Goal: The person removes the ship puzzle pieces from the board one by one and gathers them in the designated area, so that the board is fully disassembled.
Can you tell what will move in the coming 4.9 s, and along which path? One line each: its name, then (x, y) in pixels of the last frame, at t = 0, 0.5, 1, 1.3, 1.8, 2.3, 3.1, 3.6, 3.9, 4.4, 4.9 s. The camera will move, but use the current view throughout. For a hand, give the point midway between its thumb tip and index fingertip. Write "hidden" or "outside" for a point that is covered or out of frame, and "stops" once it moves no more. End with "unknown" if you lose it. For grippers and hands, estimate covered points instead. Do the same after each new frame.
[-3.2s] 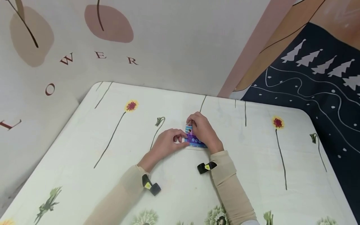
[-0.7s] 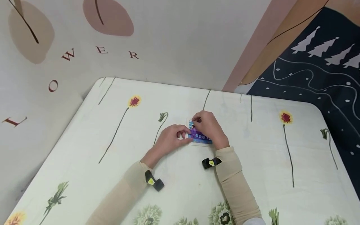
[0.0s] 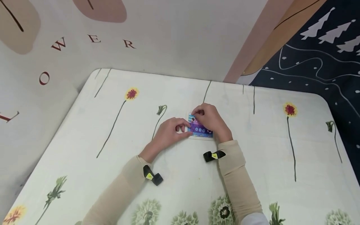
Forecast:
left hand: (186, 131) (187, 131) (187, 131) (187, 131) (187, 131) (187, 131) (187, 131) (187, 132) (188, 130) (190, 130) (195, 137)

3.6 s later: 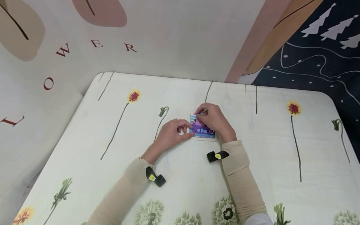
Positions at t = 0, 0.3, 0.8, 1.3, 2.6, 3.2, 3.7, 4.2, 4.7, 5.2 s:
teal striped corner puzzle piece: (193, 118) (193, 118) (194, 119) (196, 120) (228, 126) stops
left hand: (189, 133) (190, 131) (191, 130) (197, 137) stops
right hand: (191, 115) (191, 115) (191, 115) (191, 116) (224, 119) (226, 121) (226, 120) (200, 114) (192, 118) (193, 118)

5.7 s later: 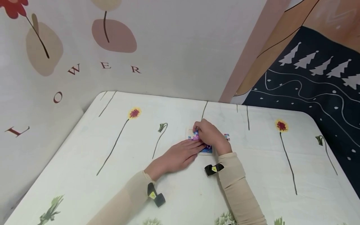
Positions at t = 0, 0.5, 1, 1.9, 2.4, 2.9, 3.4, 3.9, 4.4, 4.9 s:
blue and pink ship cabin puzzle piece: (196, 133) (196, 133) (196, 133) (197, 132) (199, 134) (224, 129) (243, 139) stops
right hand: (192, 132) (192, 132) (192, 131) (193, 131) (195, 134) (221, 127) (240, 135) (238, 135) (239, 135) (238, 132)

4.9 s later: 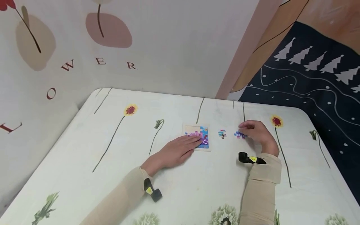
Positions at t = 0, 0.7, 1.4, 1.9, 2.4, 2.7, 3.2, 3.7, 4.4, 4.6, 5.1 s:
right hand: (235, 128) (198, 129) (196, 131) (196, 129) (197, 128) (203, 126) stops

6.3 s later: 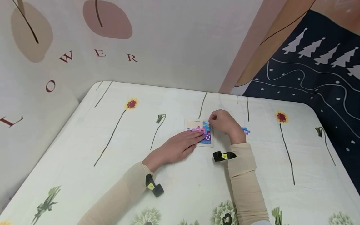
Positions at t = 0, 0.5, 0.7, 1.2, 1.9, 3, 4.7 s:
blue sky corner puzzle piece: (206, 124) (206, 124) (206, 124) (206, 125) (206, 124) (272, 129) (265, 133)
right hand: (205, 122) (205, 121) (205, 121) (203, 121) (204, 123) (269, 123) (241, 111)

